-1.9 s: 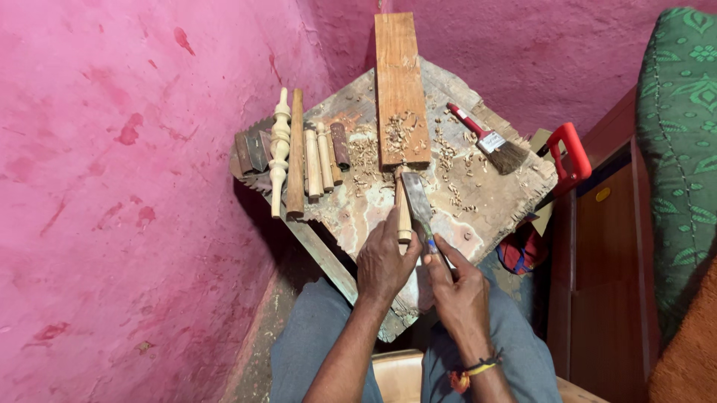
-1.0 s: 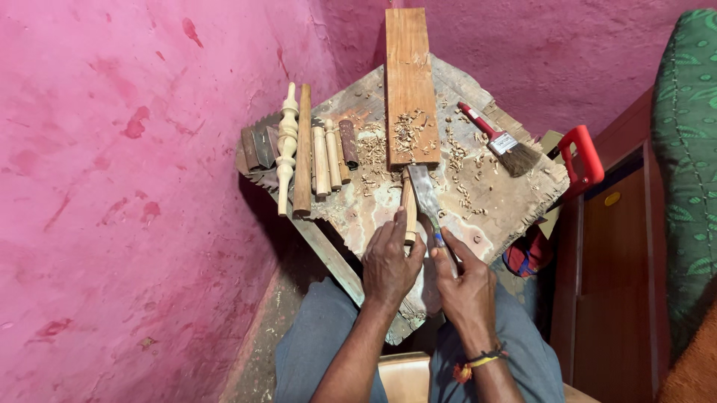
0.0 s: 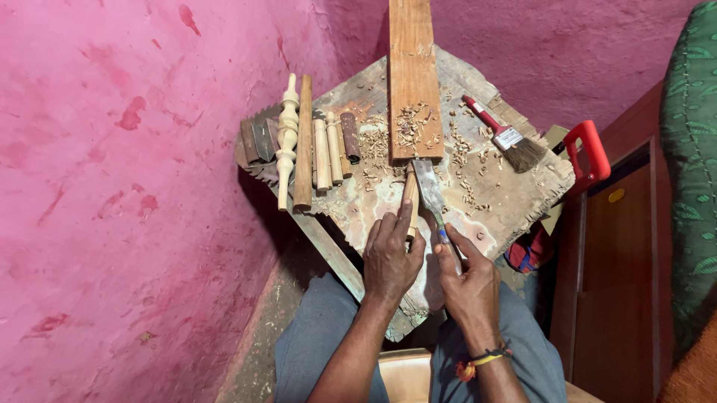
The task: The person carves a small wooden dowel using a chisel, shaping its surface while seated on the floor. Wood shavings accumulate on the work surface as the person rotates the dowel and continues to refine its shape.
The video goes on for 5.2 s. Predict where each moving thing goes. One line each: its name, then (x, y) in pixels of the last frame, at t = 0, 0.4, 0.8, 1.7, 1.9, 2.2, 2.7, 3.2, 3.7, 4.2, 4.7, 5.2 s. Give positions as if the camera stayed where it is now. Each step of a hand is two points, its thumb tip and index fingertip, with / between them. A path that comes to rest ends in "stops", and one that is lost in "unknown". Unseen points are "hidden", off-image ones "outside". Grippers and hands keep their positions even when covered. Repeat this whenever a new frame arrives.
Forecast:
left hand: (416, 236)/(403, 198) (412, 234)/(404, 198) (411, 233)/(408, 194) (413, 230)/(397, 195) (414, 228)/(399, 195) (414, 229)/(399, 196) (414, 227)/(399, 197) (412, 224)/(392, 199) stops

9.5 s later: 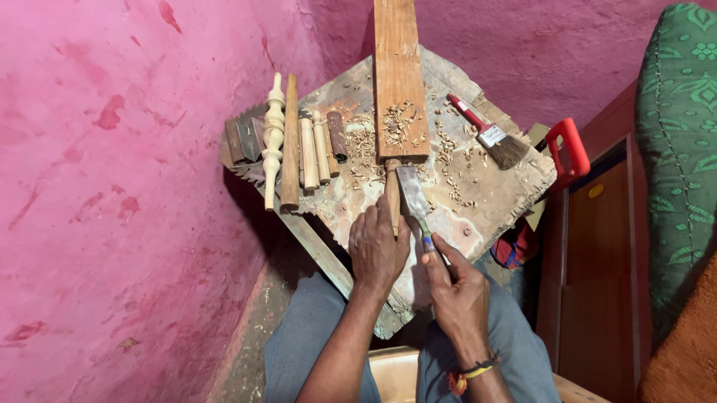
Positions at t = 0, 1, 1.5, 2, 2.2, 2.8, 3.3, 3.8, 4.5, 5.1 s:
right hand: (427, 257)/(438, 237) (423, 250)/(434, 230) (430, 247)/(428, 226) (422, 257)/(433, 237) (423, 256)/(432, 236) (421, 245)/(431, 224) (426, 250)/(434, 229) (424, 254)/(434, 234) (425, 259)/(437, 239) (424, 251)/(435, 229)

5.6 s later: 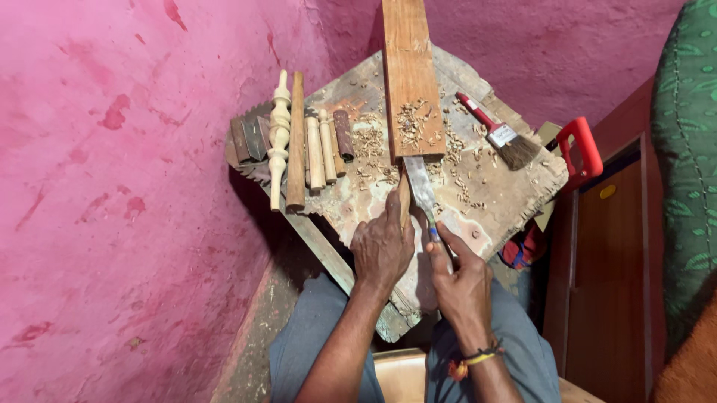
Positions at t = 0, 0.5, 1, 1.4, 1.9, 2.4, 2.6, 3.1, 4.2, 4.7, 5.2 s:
right hand: (434, 245)/(444, 224) (433, 254)/(443, 233) (436, 245)/(441, 225) (430, 259)/(439, 238) (428, 252)/(438, 230) (433, 246)/(441, 226) (435, 257)/(443, 237) (438, 260)/(446, 238) (441, 262)/(449, 239) (435, 255)/(445, 234) (435, 259)/(445, 239)

